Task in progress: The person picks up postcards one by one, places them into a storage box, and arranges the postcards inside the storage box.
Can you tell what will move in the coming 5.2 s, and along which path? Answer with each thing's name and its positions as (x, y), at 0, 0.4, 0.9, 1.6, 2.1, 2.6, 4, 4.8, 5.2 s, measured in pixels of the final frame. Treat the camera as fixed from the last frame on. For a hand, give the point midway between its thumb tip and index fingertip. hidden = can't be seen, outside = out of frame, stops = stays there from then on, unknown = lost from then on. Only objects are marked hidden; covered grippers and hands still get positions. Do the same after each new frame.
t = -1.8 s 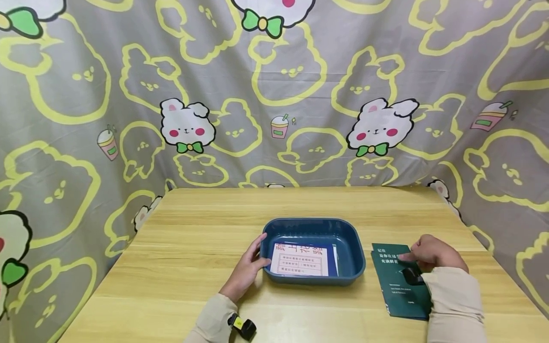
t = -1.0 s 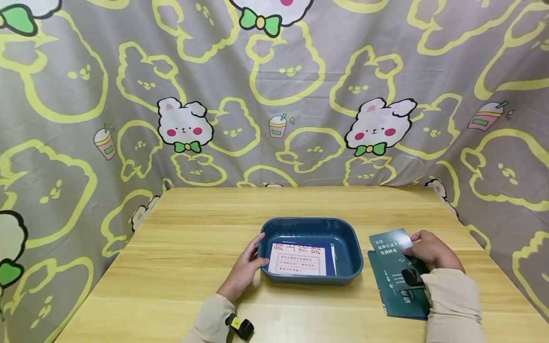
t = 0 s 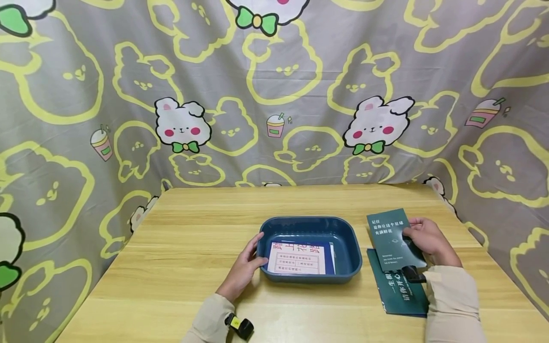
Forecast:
green postcard with planet drawing: (395, 239) (391, 234) (389, 229) (377, 223) (363, 224) (349, 226) (313, 240) (302, 255) (303, 258)
right hand: (409, 229) (406, 224) (403, 217) (392, 211) (376, 210) (362, 212) (316, 225) (298, 241) (298, 245)

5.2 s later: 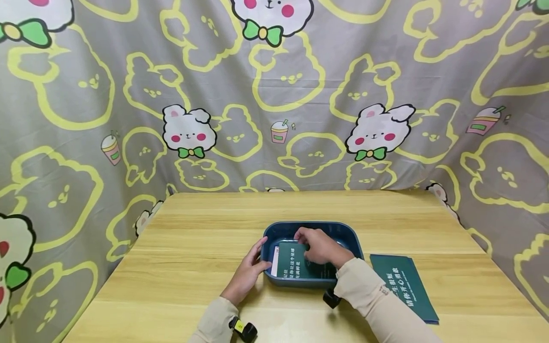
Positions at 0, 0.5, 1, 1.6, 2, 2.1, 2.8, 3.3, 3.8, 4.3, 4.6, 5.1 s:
green postcard with two large text lines: (404, 287) (404, 287) (404, 287) (406, 282) (402, 282) (401, 283) (392, 262) (395, 251) (394, 247) (385, 229) (382, 222) (379, 216)
blue postcard with large white characters: hidden hidden hidden hidden hidden hidden (386, 270) (393, 258) stops
right hand: (301, 249) (320, 235) (368, 221) (407, 261) (404, 264) (403, 264) (398, 246) (405, 233) (405, 231) (403, 221) (403, 215) (397, 210)

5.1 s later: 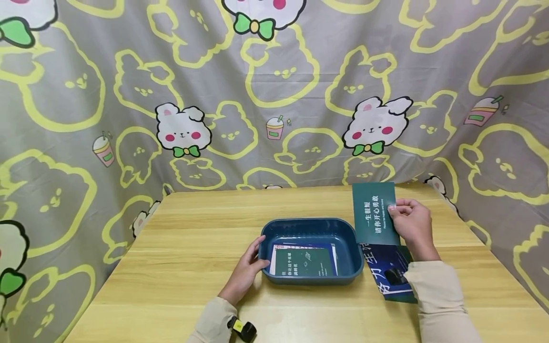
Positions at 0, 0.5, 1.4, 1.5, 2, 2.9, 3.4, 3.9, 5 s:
green postcard with two large text lines: (376, 213) (354, 213) (324, 230) (323, 235) (311, 247) (304, 262) stops
right hand: (395, 206) (372, 205) (334, 214) (331, 217) (314, 233) (303, 250) (311, 238) (339, 225) (395, 248)

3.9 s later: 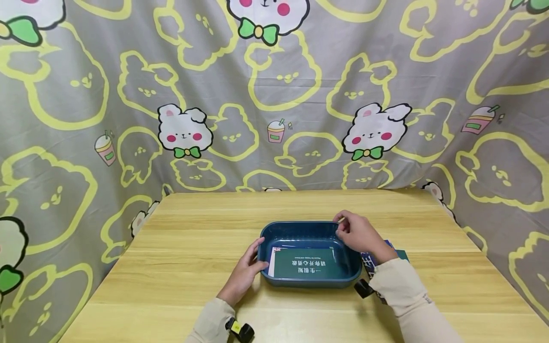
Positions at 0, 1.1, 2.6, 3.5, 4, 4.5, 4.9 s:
blue postcard with large white characters: (373, 261) (387, 267) (392, 247) (390, 238) (384, 232) (364, 225) (346, 227)
right hand: (339, 228) (393, 252) (405, 239) (402, 227) (397, 220) (375, 211) (354, 211)

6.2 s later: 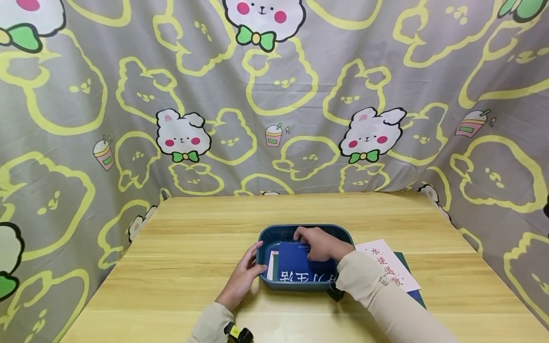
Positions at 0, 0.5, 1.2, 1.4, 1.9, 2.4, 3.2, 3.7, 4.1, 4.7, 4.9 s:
pink postcard with red characters: (387, 265) (387, 265) (387, 265) (383, 264) (386, 267) (389, 260) (384, 249) (378, 236) (367, 230) (343, 230) (334, 234)
right hand: (303, 250) (312, 238) (368, 230) (380, 242) (393, 264) (399, 253) (396, 237) (389, 224) (376, 215) (348, 214) (339, 218)

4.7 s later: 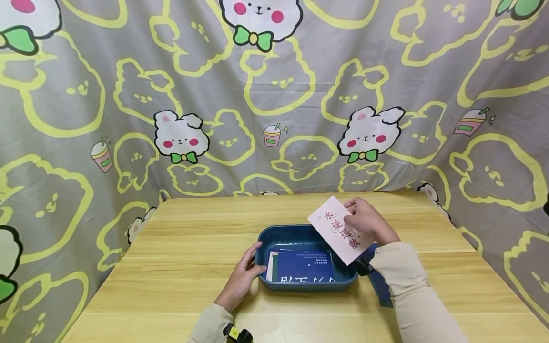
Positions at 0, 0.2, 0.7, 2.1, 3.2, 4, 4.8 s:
pink postcard with red characters: (341, 231) (333, 234) (311, 250) (304, 263) stops
blue postcard with small white text: (381, 277) (381, 277) (381, 277) (381, 277) (392, 262) (385, 244) (379, 233)
right hand: (347, 214) (338, 218) (312, 236) (348, 221) (401, 252) (399, 232) (394, 220)

